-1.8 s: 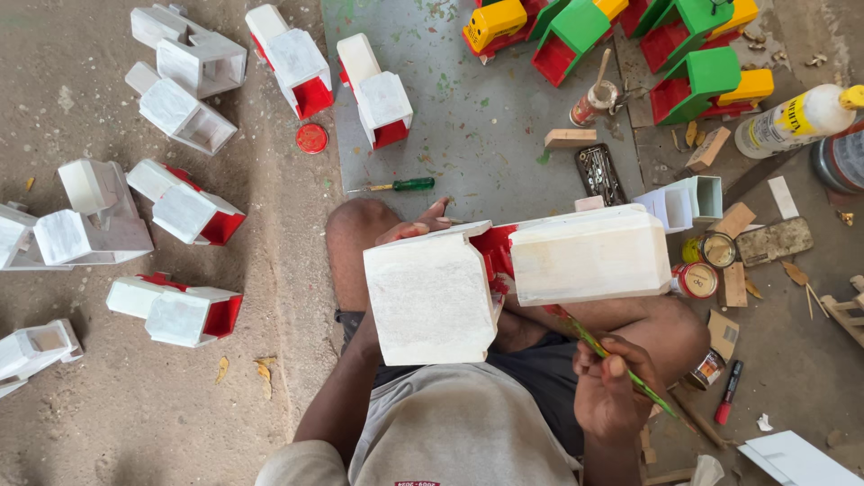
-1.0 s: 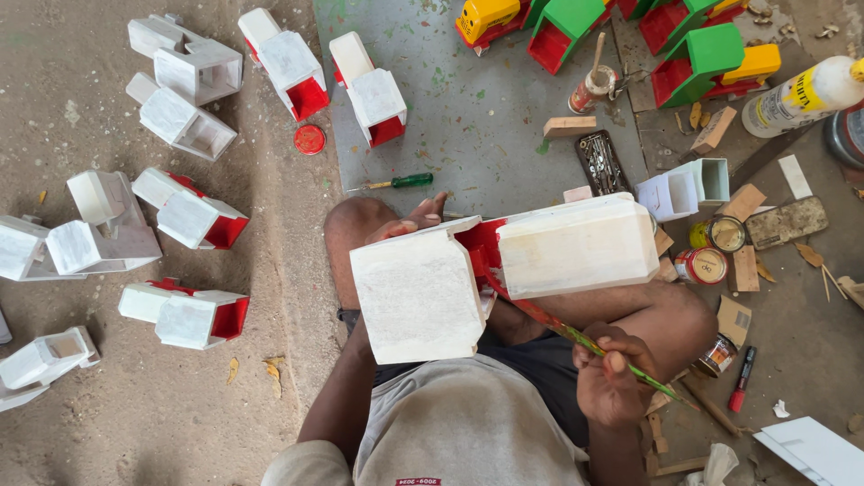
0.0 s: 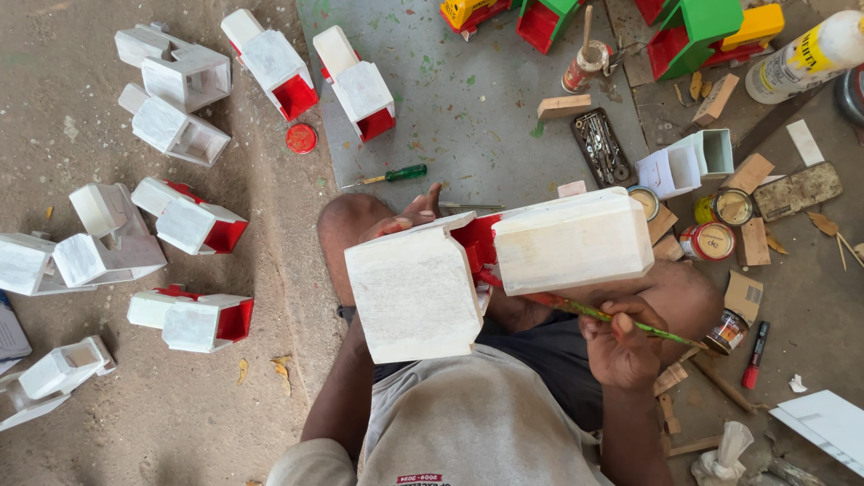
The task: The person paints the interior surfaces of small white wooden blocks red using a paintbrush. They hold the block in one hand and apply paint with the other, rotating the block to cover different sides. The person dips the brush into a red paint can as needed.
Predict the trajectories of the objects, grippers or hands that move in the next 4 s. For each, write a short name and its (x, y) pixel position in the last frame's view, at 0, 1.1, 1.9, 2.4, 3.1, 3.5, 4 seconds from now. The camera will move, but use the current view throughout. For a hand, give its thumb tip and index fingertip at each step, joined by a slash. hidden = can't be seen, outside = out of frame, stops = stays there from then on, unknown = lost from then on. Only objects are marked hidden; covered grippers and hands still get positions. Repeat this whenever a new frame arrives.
white wooden toy truck: (479, 267) (501, 262) (492, 271) (485, 290) (488, 306) (481, 303) (481, 288)
green-handled paintbrush: (594, 313) (624, 342) (607, 373) (611, 387) (614, 398) (602, 408) (573, 396)
left hand: (403, 264)/(404, 230) (457, 290)/(425, 221) (449, 294)/(417, 227) (417, 289)/(416, 245) (428, 314)/(418, 256) (416, 309)/(410, 254) (422, 308)/(408, 244)
right hand: (629, 322)/(613, 310) (643, 346)/(641, 338) (624, 384)/(626, 372) (626, 392)/(622, 379) (627, 393)/(616, 381) (618, 419)/(615, 402) (590, 409)/(594, 398)

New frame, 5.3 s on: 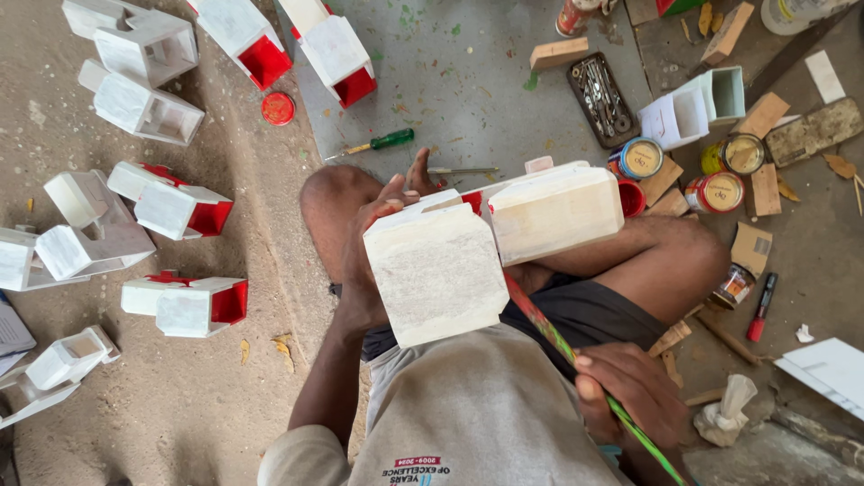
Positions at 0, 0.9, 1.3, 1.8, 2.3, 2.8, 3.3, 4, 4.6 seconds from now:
white wooden toy truck: (486, 246) (473, 237) (472, 236) (465, 232) (462, 230) (450, 229) (438, 233) (446, 265) (451, 301)
green-handled paintbrush: (574, 359) (552, 349) (546, 344) (532, 327) (532, 326) (532, 328) (563, 315) (571, 333) (571, 370)
left hand: (445, 297)/(395, 199) (430, 306)/(382, 198) (434, 284)/(384, 192) (410, 257)/(381, 189) (428, 273)/(383, 199) (396, 268)/(370, 200) (384, 264)/(372, 208) (372, 270)/(375, 230) (345, 302)/(361, 269)
right hand: (583, 370)/(590, 357) (545, 354)/(553, 337) (544, 346)/(549, 332) (528, 333)/(535, 315) (539, 341)/(543, 322) (543, 343)/(546, 328) (573, 319)/(555, 302) (604, 347)/(584, 325) (620, 387)/(600, 382)

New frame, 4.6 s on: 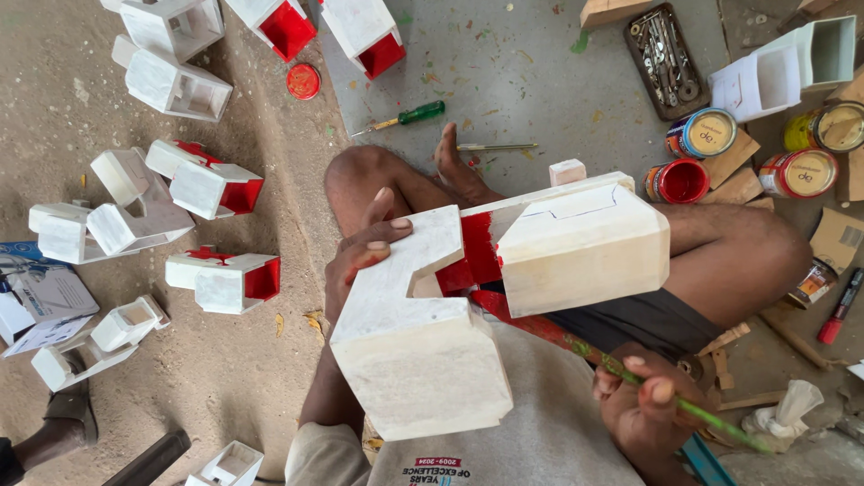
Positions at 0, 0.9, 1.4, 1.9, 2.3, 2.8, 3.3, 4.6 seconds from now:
white wooden toy truck: (479, 290) (470, 307) (468, 294) (472, 278) (480, 271) (467, 257) (469, 257) (451, 244)
green-handled paintbrush: (607, 362) (567, 398) (567, 389) (573, 374) (571, 369) (563, 370) (578, 359) (568, 320)
left hand: (371, 288)/(387, 255) (384, 303)/(376, 266) (378, 285)/(376, 249) (369, 271)/(387, 238) (380, 272)/(395, 232) (386, 259)/(386, 215) (402, 276)/(383, 222) (375, 259)/(369, 204)
right hand: (661, 385)/(639, 376) (601, 456)/(597, 404) (571, 451)/(584, 393) (569, 408)/(593, 370) (554, 380)/(577, 349) (504, 352)/(536, 325) (510, 328)/(538, 313) (482, 292)/(517, 280)

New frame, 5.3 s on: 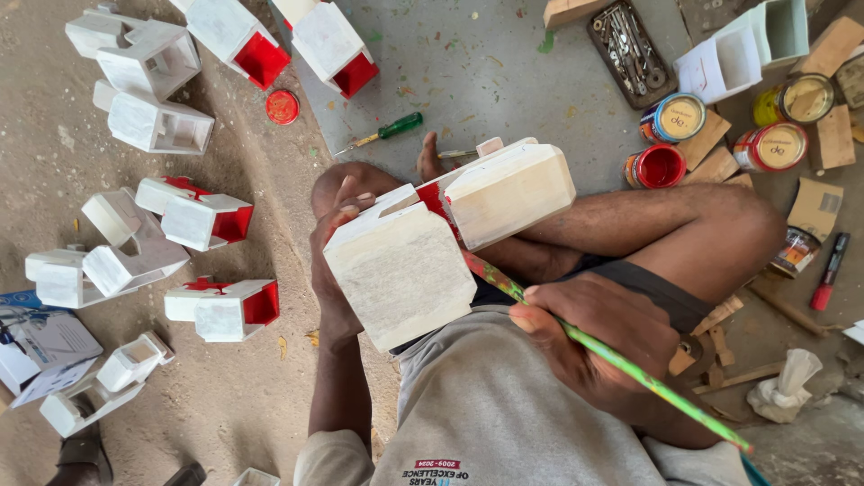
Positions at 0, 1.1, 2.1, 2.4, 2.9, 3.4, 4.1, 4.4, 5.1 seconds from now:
white wooden toy truck: (443, 236) (425, 197) (526, 243) (529, 228) (558, 225) (536, 225) (540, 191) (483, 117) (461, 127)
green-handled paintbrush: (581, 337) (699, 291) (702, 154) (710, 140) (742, 147) (730, 169) (736, 140) (771, 167) (795, 174)
left hand: (414, 290)/(354, 211) (430, 249)/(363, 175) (493, 281)/(449, 217) (458, 231)/(445, 180) (487, 229)/(463, 162) (450, 213)/(457, 165) (474, 180)/(480, 135) (415, 131)/(434, 90) (400, 136)/(409, 101)
right hand: (516, 309)/(536, 291) (775, 348)/(777, 324) (744, 204)/(709, 174) (765, 192)/(717, 168) (801, 202)/(754, 180) (776, 229)/(731, 197) (753, 193)/(750, 143) (791, 201)/(799, 161) (797, 161)/(785, 162)

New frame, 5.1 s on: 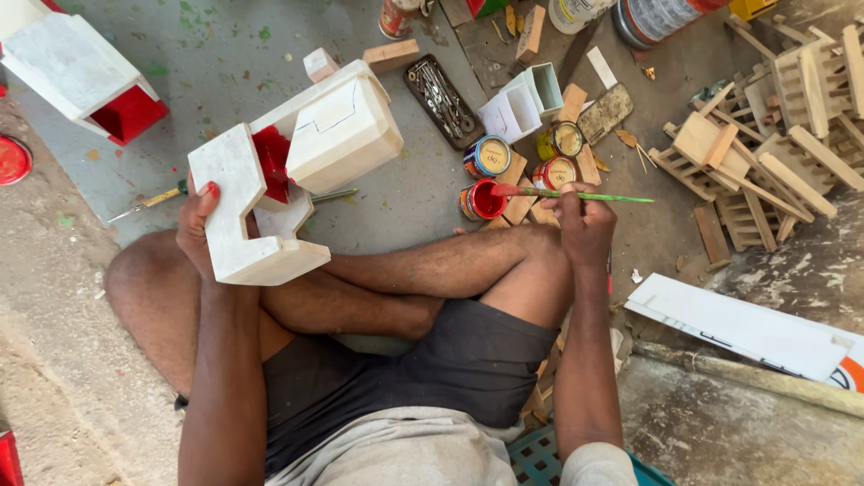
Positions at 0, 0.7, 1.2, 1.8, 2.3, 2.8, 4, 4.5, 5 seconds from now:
white wooden toy truck: (288, 175) (284, 176) (281, 176) (282, 175) (284, 176) (314, 166) (350, 161) (353, 163) (349, 170)
green-handled paintbrush: (567, 196) (527, 193) (557, 195) (560, 199) (591, 200) (567, 236) (424, 238) (417, 237) (401, 244)
left hand: (209, 189)/(216, 149) (211, 193)/(207, 148) (210, 194)/(204, 145) (212, 195)/(201, 147) (216, 194)/(206, 148) (240, 187)/(235, 141) (283, 184)/(264, 143) (286, 184)/(266, 142) (281, 189)/(260, 148)
right hand: (566, 186)/(559, 188) (518, 196)/(515, 192) (550, 191)/(548, 188) (552, 195)/(552, 192) (588, 194)/(585, 189) (601, 240)/(590, 234) (428, 243)/(425, 227) (414, 238)/(412, 224) (398, 242)/(396, 228)

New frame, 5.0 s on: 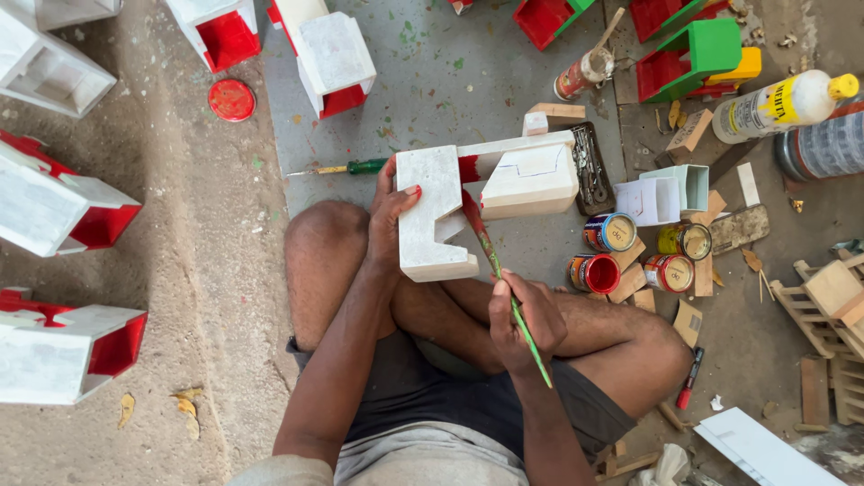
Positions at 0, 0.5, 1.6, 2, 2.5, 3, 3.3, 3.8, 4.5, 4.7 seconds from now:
white wooden toy truck: (473, 197) (459, 198) (446, 198) (443, 202) (450, 204) (457, 203) (457, 205) (458, 209) stops
green-handled paintbrush: (504, 282) (488, 280) (486, 284) (478, 285) (488, 290) (493, 294) (501, 302) (503, 298) (511, 298) (515, 302)
left hand: (411, 193)/(404, 152) (400, 194)/(395, 153) (385, 196)/(381, 154) (381, 198)/(376, 156) (391, 201)/(388, 155) (396, 201)/(391, 158) (395, 203)/(393, 158) (397, 206)/(393, 159) stops
right hand: (501, 279)/(505, 266) (483, 280)/(490, 266) (479, 281)/(486, 267) (474, 282)/(482, 269) (485, 285)/(489, 275) (488, 290)/(492, 277) (497, 294)/(501, 282) (499, 293)/(500, 281) (508, 290)/(504, 278) (511, 294)/(507, 282)

